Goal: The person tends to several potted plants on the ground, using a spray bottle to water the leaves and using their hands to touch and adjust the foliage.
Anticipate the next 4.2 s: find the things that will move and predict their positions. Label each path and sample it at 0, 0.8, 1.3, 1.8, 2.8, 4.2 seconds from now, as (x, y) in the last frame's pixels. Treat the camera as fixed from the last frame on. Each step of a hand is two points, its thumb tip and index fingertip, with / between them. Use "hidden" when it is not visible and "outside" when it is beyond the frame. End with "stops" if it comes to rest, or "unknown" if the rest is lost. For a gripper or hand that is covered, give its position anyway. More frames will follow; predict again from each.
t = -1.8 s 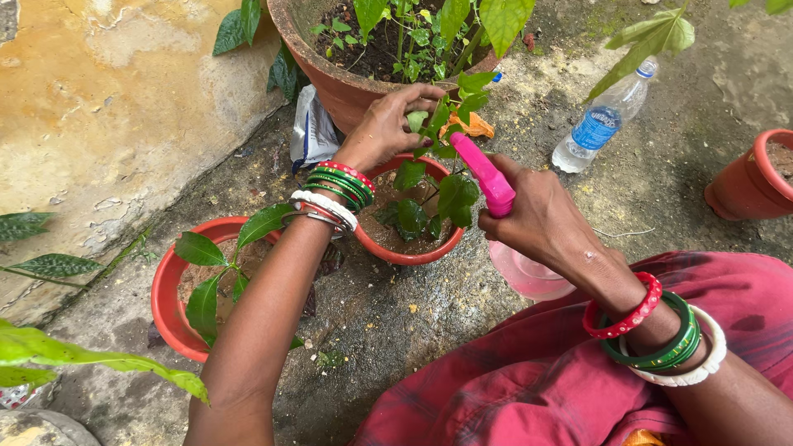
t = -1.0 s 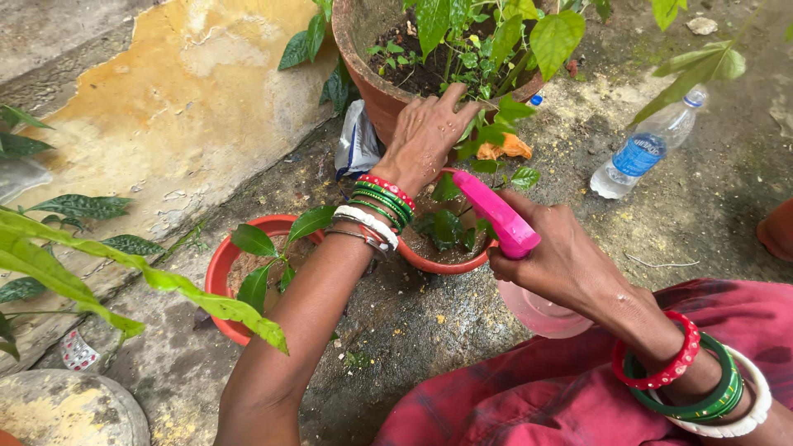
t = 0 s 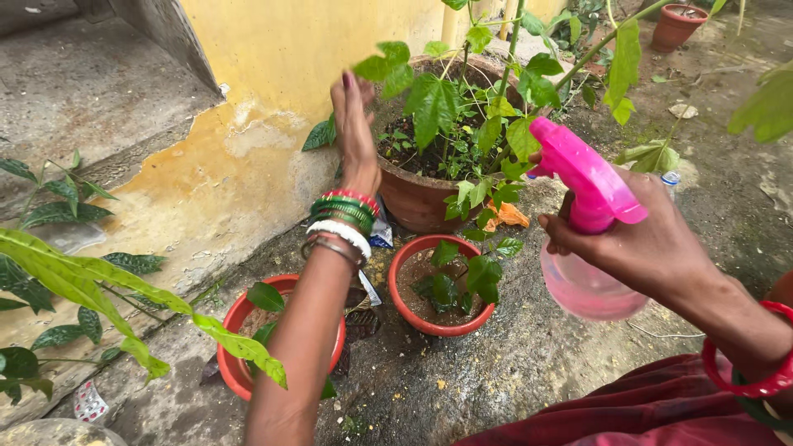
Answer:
pink spray bottle: (591, 225) (573, 227) (554, 247) (545, 249) (545, 250) (539, 256)
left hand: (352, 87)/(356, 77) (454, 103)/(455, 93) (449, 146)/(443, 141) (451, 150)/(443, 146) (381, 97)/(402, 51) (434, 128)/(418, 129)
right hand: (546, 229)/(550, 196) (529, 233)/(534, 196) (515, 250)/(503, 195) (513, 252)/(500, 195) (508, 255)/(522, 251) (501, 264)/(500, 239)

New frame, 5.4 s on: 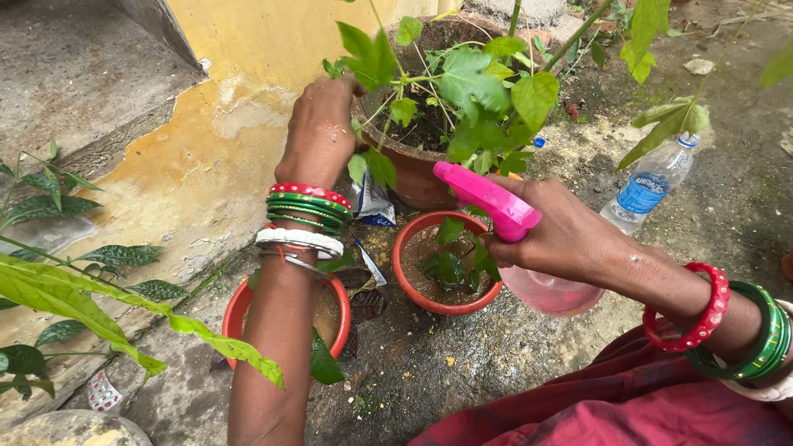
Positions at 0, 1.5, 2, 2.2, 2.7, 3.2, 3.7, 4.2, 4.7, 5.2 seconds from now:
pink spray bottle: (523, 238) (518, 231) (516, 241) (515, 231) (525, 192) (514, 193) (516, 174) (505, 196) (510, 197) (524, 197)
left hand: (356, 133)/(355, 90) (389, 168)/(423, 111) (389, 168)/(422, 115) (388, 167)/(419, 122) (399, 176)/(425, 143) (412, 188)/(440, 159) (414, 197)/(442, 178) (414, 181)/(424, 120) (421, 107)/(414, 95) (418, 122)/(425, 104)
right hand: (482, 252)/(460, 185) (485, 240)/(480, 206) (477, 251)/(459, 193) (482, 238)/(479, 211) (480, 195)/(491, 126) (469, 199)/(462, 129) (478, 170)/(492, 100) (470, 198)/(455, 140) (474, 200)/(456, 146) (495, 195)/(475, 142)

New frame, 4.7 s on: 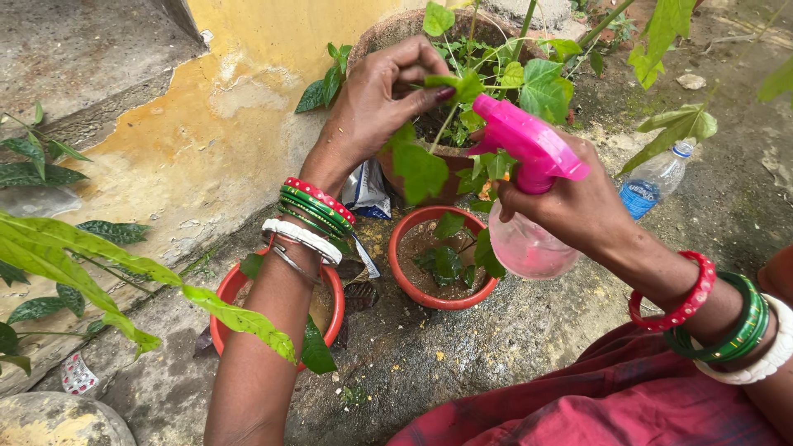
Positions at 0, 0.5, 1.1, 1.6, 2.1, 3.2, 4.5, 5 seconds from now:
pink spray bottle: (533, 190) (546, 191) (543, 239) (538, 255) (555, 229) (502, 235) (512, 269) (510, 270)
left hand: (448, 93)/(441, 80) (443, 108)/(452, 90) (390, 157)/(410, 163) (394, 177)/(412, 178) (405, 187)/(429, 181) (433, 193)/(437, 195) (390, 189)/(379, 179) (391, 159)/(386, 157)
right hand: (495, 191)/(481, 135) (516, 187)/(500, 132) (512, 243)/(488, 202) (490, 260)/(475, 215) (519, 233)/(496, 154) (464, 255)/(431, 205) (462, 270)/(450, 226) (454, 269)/(459, 226)

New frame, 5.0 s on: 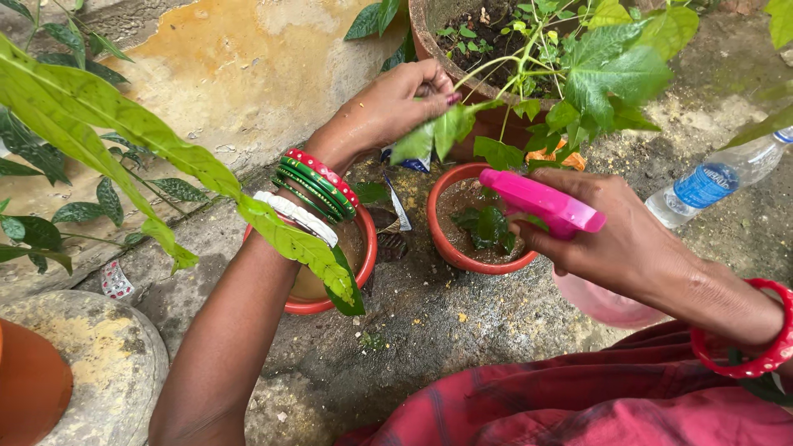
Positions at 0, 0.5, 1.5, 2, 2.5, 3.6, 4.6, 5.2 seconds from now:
pink spray bottle: (574, 240) (542, 163) (468, 200) (465, 232) (538, 248) (586, 261) (557, 254) (492, 207)
left hand: (454, 102)/(447, 100) (449, 83)/(443, 90) (414, 112)/(414, 105) (418, 120)/(425, 111) (462, 118)/(469, 123) (481, 108)/(488, 114) (481, 112)/(482, 115) (477, 128)/(468, 131)
right hand: (510, 230)/(521, 185) (481, 150)/(474, 126) (450, 211)/(459, 159) (437, 229)/(441, 183) (494, 241)/(500, 193) (537, 240)/(544, 197) (533, 215)/(523, 195) (471, 198)/(472, 170)

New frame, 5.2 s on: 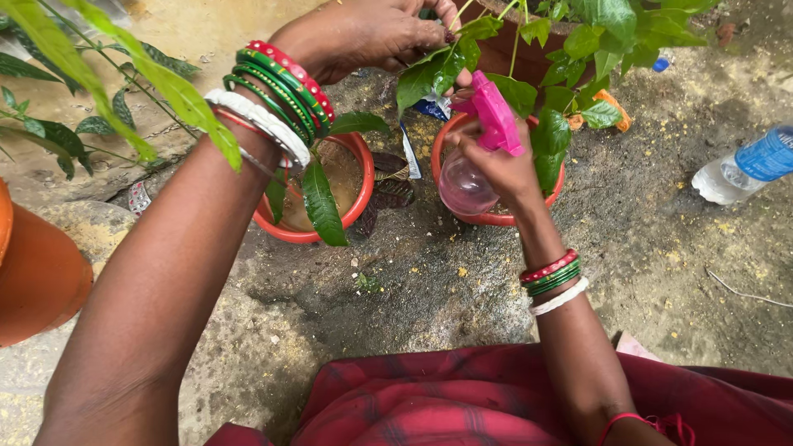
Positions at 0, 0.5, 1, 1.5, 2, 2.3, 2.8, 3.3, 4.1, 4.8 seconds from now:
pink spray bottle: (481, 149) (493, 142) (516, 182) (517, 187) (517, 188) (518, 186) (522, 181) (586, 179) (648, 176) (652, 178)
left hand: (450, 41)/(444, 47) (449, 46)/(450, 63) (445, 48)/(449, 44) (457, 46)/(464, 49) (460, 48)/(463, 45) (458, 43)/(463, 44) (452, 50)/(460, 53) outside outside outside
right hand: (457, 137)/(462, 105) (466, 148)/(477, 138) (487, 187)/(494, 135) (493, 183)/(500, 136) (493, 185)/(497, 138) (495, 179)/(502, 128) (496, 170)/(506, 129) (555, 159)/(573, 109) (614, 158)/(646, 124) (617, 162)/(645, 120)

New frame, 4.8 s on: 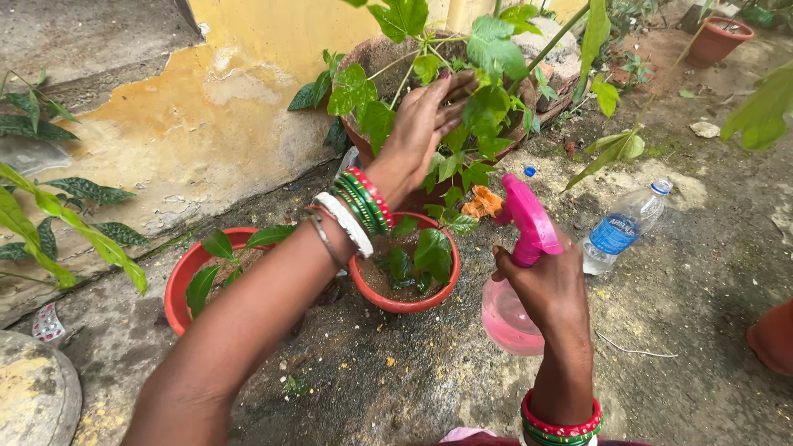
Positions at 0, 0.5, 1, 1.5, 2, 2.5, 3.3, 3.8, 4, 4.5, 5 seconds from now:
pink spray bottle: (524, 263) (474, 268) (463, 269) (463, 275) (481, 266) (487, 263) (486, 264) (499, 258) (503, 262) (497, 264) (489, 264)
left hand: (445, 82)/(469, 80) (411, 138)/(421, 148) (415, 147)/(419, 164) (407, 157)/(417, 161) (403, 132)/(412, 161) (413, 146)/(412, 151) (418, 172)/(420, 166) (415, 174)/(420, 167) (414, 173)/(419, 168) (406, 158)/(402, 161) (409, 188)/(406, 173)
right hand: (497, 252)/(510, 220) (452, 261)/(457, 217) (440, 258)/(449, 223) (440, 265)/(448, 234) (459, 255)/(468, 208) (464, 252)/(471, 212) (466, 251)/(472, 212) (484, 248)/(488, 208) (489, 249)/(490, 207) (484, 253)/(481, 219) (468, 259)/(466, 217)

